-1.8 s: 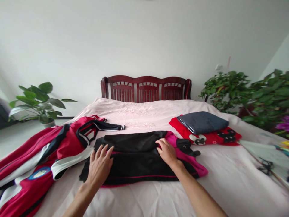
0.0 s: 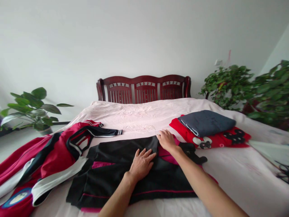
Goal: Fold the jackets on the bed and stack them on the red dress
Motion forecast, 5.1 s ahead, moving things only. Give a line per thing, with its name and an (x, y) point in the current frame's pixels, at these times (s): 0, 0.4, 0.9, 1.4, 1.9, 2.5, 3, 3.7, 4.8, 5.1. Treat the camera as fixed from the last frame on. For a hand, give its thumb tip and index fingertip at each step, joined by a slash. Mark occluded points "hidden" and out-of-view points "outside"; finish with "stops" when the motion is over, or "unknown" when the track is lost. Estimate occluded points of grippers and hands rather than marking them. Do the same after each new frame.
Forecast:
magenta and black jacket: (142, 169) (139, 173) (139, 173) (139, 173) (138, 173) (138, 173) (138, 173) (138, 169) (140, 169) (141, 169)
left hand: (152, 163)/(157, 153) (129, 159)/(132, 150) (104, 161)/(107, 152) (81, 168)/(85, 163) (88, 172)/(86, 171) (85, 171)/(84, 175) (94, 175)/(97, 170) (114, 190)/(122, 179) (104, 185)/(109, 184) (95, 180)/(99, 177)
right hand: (158, 136)/(158, 133) (153, 143)/(153, 140) (150, 156)/(150, 146) (175, 161)/(172, 157) (188, 172)/(188, 171) (187, 162)/(189, 165) (187, 164)/(187, 165) (165, 160)/(165, 159) (166, 166)/(164, 167) (167, 165)/(164, 166)

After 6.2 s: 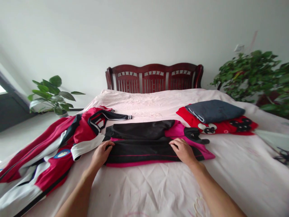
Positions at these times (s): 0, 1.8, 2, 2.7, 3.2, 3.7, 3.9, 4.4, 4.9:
left hand: (112, 146)/(113, 145) (44, 177)/(38, 171) (74, 162)/(73, 151) (109, 144)/(106, 139) (102, 144)/(100, 141) (104, 145)/(103, 142) (103, 149)/(104, 145) (104, 148)/(107, 141) (121, 152)/(120, 155)

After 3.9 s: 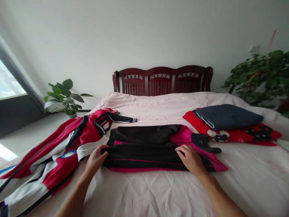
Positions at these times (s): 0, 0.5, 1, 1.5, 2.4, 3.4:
left hand: (106, 152)/(108, 147) (107, 150)/(111, 144) (124, 156)/(123, 159) (120, 151)/(122, 150) (116, 143)/(112, 143) unknown
right hand: (179, 150)/(176, 151) (178, 150)/(176, 151) (179, 150)/(176, 151) (181, 150)/(178, 150) (171, 152)/(167, 152) (171, 152)/(167, 153)

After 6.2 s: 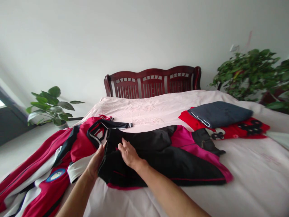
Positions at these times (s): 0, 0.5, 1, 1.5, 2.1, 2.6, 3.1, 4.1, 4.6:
magenta and black jacket: (158, 157) (175, 153) (179, 156) (180, 157) (180, 157) (179, 157) (178, 157) (179, 158) (142, 157)
left hand: (106, 143)/(113, 139) (159, 136)/(155, 127) (179, 153)/(175, 141) (153, 155)/(156, 158) (145, 134)/(145, 134) (143, 132)/(143, 134) (142, 132)/(142, 132) (155, 146)/(156, 147) (116, 147)/(116, 144)
right hand: (118, 144)/(121, 137) (162, 129)/(155, 135) unknown

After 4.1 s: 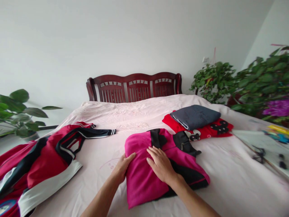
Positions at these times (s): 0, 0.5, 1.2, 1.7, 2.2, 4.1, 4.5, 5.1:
magenta and black jacket: (160, 164) (123, 167) (120, 169) (153, 149) (156, 155) (113, 172) (114, 174) (116, 173)
left hand: (136, 153)/(138, 154) (93, 159)/(94, 155) (93, 174)/(94, 164) (166, 168)/(162, 147) (167, 185)/(170, 164) (94, 156)/(95, 151) unknown
right hand: (148, 158)/(146, 149) (136, 179)/(132, 163) (111, 151)/(118, 144) unknown

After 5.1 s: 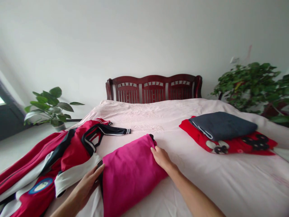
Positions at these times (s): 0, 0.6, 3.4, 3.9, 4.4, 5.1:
magenta and black jacket: (132, 173) (133, 173) hidden hidden (226, 122) (226, 122)
left hand: (107, 164)/(109, 163) (110, 169)/(110, 171) unknown
right hand: (153, 147)/(153, 152) (146, 138)/(149, 141) unknown

